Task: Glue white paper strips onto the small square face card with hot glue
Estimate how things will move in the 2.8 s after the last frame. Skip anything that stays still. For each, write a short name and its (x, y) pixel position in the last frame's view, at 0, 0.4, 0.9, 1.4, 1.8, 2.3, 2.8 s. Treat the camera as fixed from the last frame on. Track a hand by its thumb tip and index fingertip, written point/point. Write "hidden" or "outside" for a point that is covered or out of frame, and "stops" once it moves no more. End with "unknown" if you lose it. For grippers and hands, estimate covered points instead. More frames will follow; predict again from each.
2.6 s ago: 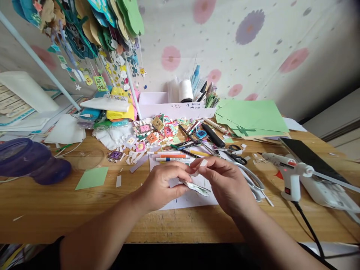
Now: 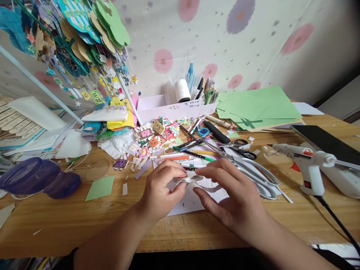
orange and blue face card: (188, 180) (187, 184) (187, 186) (190, 188) (191, 190) (192, 186) (190, 180)
white paper strip: (198, 178) (199, 184) (199, 177) (201, 181) (203, 182) (199, 172) (194, 168)
left hand: (182, 178)/(188, 179) (184, 183)/(193, 185) (190, 182)/(187, 183) (192, 182)/(187, 181) (192, 183)/(187, 181) (193, 180)/(190, 179) (192, 175)/(188, 175)
right hand: (200, 186)/(195, 176) (199, 183)/(194, 184) (207, 178)/(201, 173) (205, 181)/(204, 180) (205, 187)/(199, 184) (201, 168)/(203, 174) (196, 164)/(198, 166)

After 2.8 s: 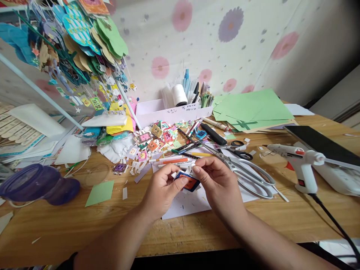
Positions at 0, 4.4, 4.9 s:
orange and blue face card: (188, 181) (176, 168) (195, 195)
white hot glue gun: (301, 160) (308, 167) (359, 189)
left hand: (189, 177)/(186, 177) (183, 170)/(175, 160) (206, 199)/(195, 186)
right hand: (193, 166)/(195, 168) (285, 167)/(296, 181) (328, 241)/(332, 238)

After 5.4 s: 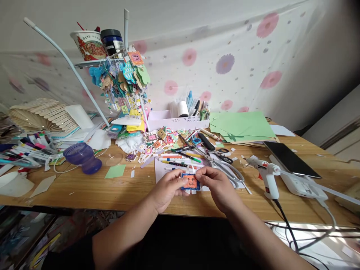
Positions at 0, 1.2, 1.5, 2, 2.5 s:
orange and blue face card: (190, 181) (190, 184) (189, 184) (192, 181) (198, 177)
white paper strip: (191, 171) (190, 171) (190, 172) (194, 169) (201, 166)
left hand: (190, 177)/(191, 176) (182, 185)/(180, 183) (181, 186)/(176, 180) (176, 184)/(170, 177) (141, 166)/(143, 164)
right hand: (195, 174)/(197, 179) (195, 177)/(197, 181) (194, 178)/(197, 181) (199, 176)/(200, 179) (206, 172)/(206, 176)

